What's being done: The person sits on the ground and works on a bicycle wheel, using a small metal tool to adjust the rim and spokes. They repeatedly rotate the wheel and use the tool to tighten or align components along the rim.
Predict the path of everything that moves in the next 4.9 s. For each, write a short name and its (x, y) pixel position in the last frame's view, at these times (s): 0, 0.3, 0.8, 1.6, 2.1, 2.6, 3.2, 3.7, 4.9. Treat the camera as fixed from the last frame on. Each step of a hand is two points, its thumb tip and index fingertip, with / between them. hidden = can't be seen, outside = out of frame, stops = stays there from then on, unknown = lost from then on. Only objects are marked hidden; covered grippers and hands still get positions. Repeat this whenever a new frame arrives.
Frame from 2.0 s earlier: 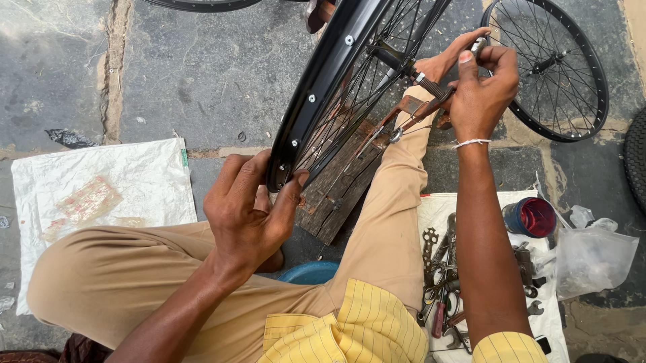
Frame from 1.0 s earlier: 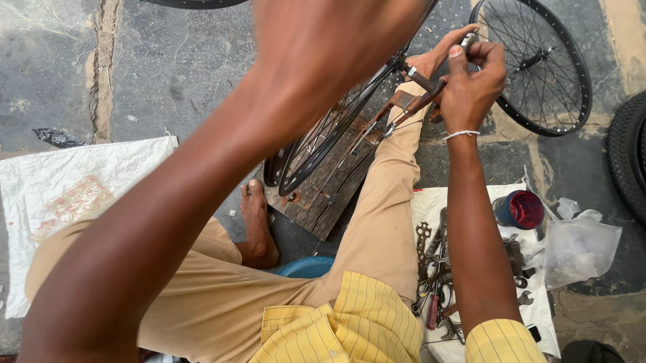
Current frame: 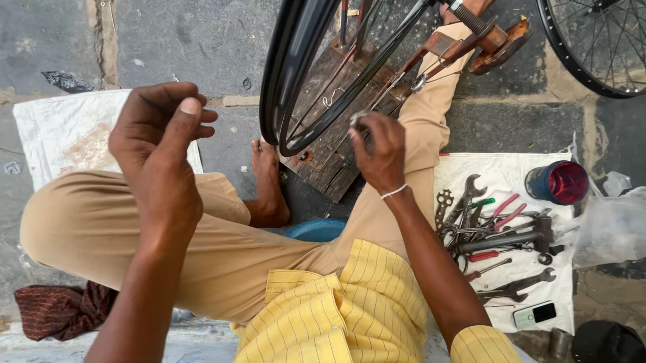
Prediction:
black spoked bicycle wheel: (333, 55) (333, 55) (324, 112) (328, 110) (318, 107) (430, 120) hidden outside outside
small round metal spoke wrench: (358, 120) (339, 125) (339, 127) (341, 125) (340, 126) (334, 131) hidden hidden hidden
left hand: (196, 107)/(195, 99) (233, 122)/(235, 118) (241, 121)/(241, 125) (245, 124)/(246, 122) (298, 165)/(283, 146) (259, 160)/(245, 129) (331, 139)/(305, 61) (323, 142)/(288, 38) (333, 144)/(310, 44)
right hand: (356, 128)/(364, 119) (335, 138)/(340, 128) (336, 136)/(341, 130) (336, 134)/(341, 128) (337, 135)/(341, 128) (330, 147)/(338, 133) (328, 106)/(292, 16) (306, 77)/(343, 32) (316, 75)/(351, 21)

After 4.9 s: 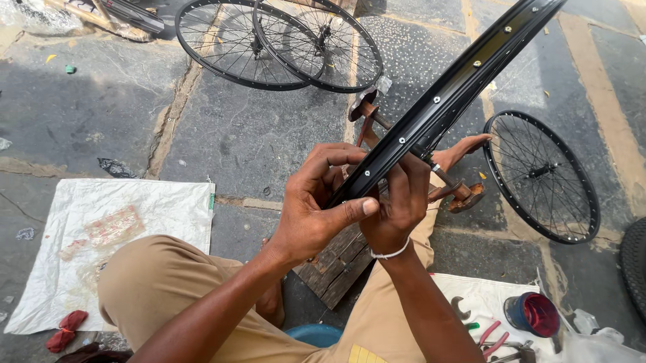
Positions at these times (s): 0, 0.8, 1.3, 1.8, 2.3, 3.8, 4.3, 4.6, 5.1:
black spoked bicycle wheel: (434, 111) (419, 108) (418, 114) (414, 119) (410, 121) (411, 122) (419, 126) (378, 142) (378, 142)
small round metal spoke wrench: hidden hidden hidden hidden hidden hidden (445, 128) (383, 226) (327, 245)
left hand: (372, 204)/(363, 161) (356, 205)/(342, 165) (356, 206)/(341, 176) (360, 208)/(350, 171) (357, 208)/(347, 158) (357, 211)/(344, 164) (474, 93)/(448, 35) (255, 203)/(281, 212) (247, 213)/(256, 221)
right hand: (360, 176)/(380, 155) (364, 176)/(371, 159) (361, 193)/(342, 160) (367, 195)/(352, 168) (356, 178)/(372, 162) (349, 184)/(357, 169) (432, 146)/(440, 139) (381, 232)/(383, 228) (323, 250)/(329, 242)

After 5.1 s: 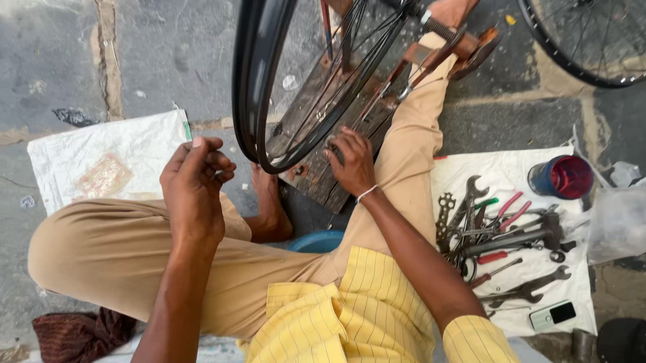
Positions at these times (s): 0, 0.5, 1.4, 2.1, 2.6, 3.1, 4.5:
black spoked bicycle wheel: (308, 66) (279, 106) (283, 110) (279, 112) (294, 108) (303, 109) outside
left hand: (198, 138)/(216, 145) (222, 145)/(232, 158) (231, 149)/(239, 158) (291, 175)/(275, 160) (233, 126)/(213, 122) (281, 84)/(266, 84) (293, 163)/(244, 90)
right hand: (328, 151)/(333, 142) (327, 149)/(331, 143) (326, 151)/(331, 144) (327, 153)/(332, 147) (328, 153)/(332, 146) (329, 152)/(334, 146) (292, 132)/(271, 79)

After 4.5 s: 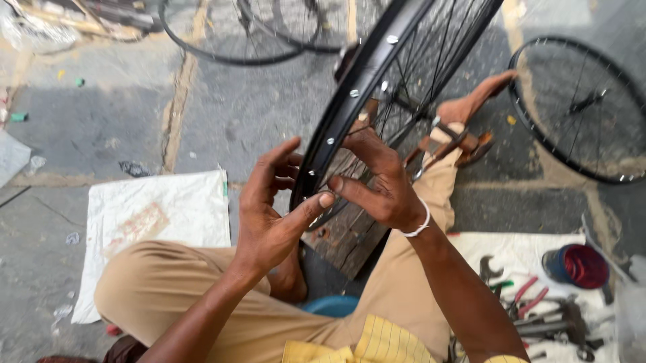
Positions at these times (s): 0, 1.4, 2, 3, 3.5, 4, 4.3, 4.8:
black spoked bicycle wheel: (389, 86) (334, 50) (334, 72) (389, 54) (345, 139) (337, 149) (363, 107) (363, 107)
small round metal spoke wrench: hidden hidden hidden hidden (446, 130) (391, 220) (397, 213) (393, 211)
left hand: (327, 198)/(299, 148) (336, 169)/(319, 122) (335, 172)/(335, 116) (350, 156)/(330, 116) (318, 128)/(333, 124) (320, 116)/(321, 118) (336, 185)/(331, 191) (351, 183)/(334, 191)
right hand: (328, 177)/(321, 142) (329, 138)/(337, 108) (335, 149)/(346, 130) (371, 114)/(390, 94) (439, 148)/(446, 145) (392, 224)/(392, 228) (399, 216)/(399, 220) (394, 211)/(397, 216)

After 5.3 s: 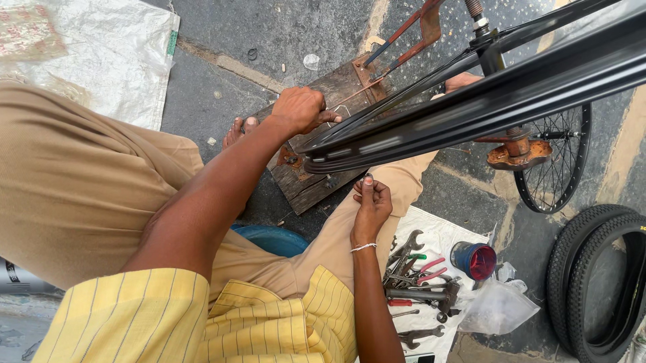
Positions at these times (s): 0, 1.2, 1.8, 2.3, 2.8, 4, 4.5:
black spoked bicycle wheel: (485, 96) (480, 96) (504, 88) (531, 94) (509, 94) outside outside
small round metal spoke wrench: (367, 177) (315, 183) (319, 208) (324, 207) (310, 188) hidden hidden
left hand: (339, 124)/(309, 123) (339, 126)/(311, 124) (341, 122)/(310, 119) (340, 120)/(315, 116) (336, 120)/(311, 116) (594, 265)/(643, 160) (543, 244)/(583, 180)
right hand: (369, 180)/(366, 183) (297, 165)/(310, 165) (300, 179)/(323, 204) (301, 176)/(329, 203) (299, 164)/(315, 172) (603, 248)/outside (538, 198)/(525, 154)

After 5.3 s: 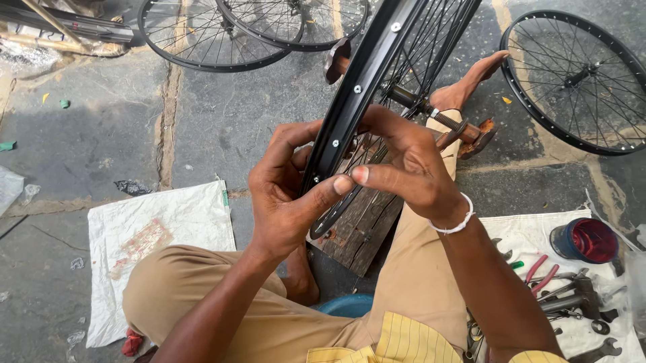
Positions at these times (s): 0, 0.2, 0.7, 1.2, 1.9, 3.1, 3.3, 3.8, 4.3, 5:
black spoked bicycle wheel: (384, 91) (387, 91) (391, 91) (384, 86) (392, 86) (390, 83) (387, 70) (399, 77) (382, 81) (372, 109)
small round metal spoke wrench: hidden hidden hidden (356, 151) hidden hidden hidden hidden (426, 60) (362, 227)
left hand: (347, 182)/(330, 128) (344, 187)/(332, 139) (344, 196)/(329, 142) (347, 187)/(317, 120) (355, 182)/(337, 142) (351, 186)/(338, 140) (351, 183)/(334, 139) (362, 174)/(348, 124) (298, 113)/(312, 89) (317, 186)/(321, 184)
right hand: (356, 172)/(346, 129) (337, 172)/(313, 129) (335, 158)/(352, 136) (355, 168)/(360, 148) (359, 168)/(343, 142) (352, 170)/(326, 135) (362, 151)/(354, 135) (354, 154)/(371, 121) (416, 69)/(422, 56) (357, 237)/(366, 231)

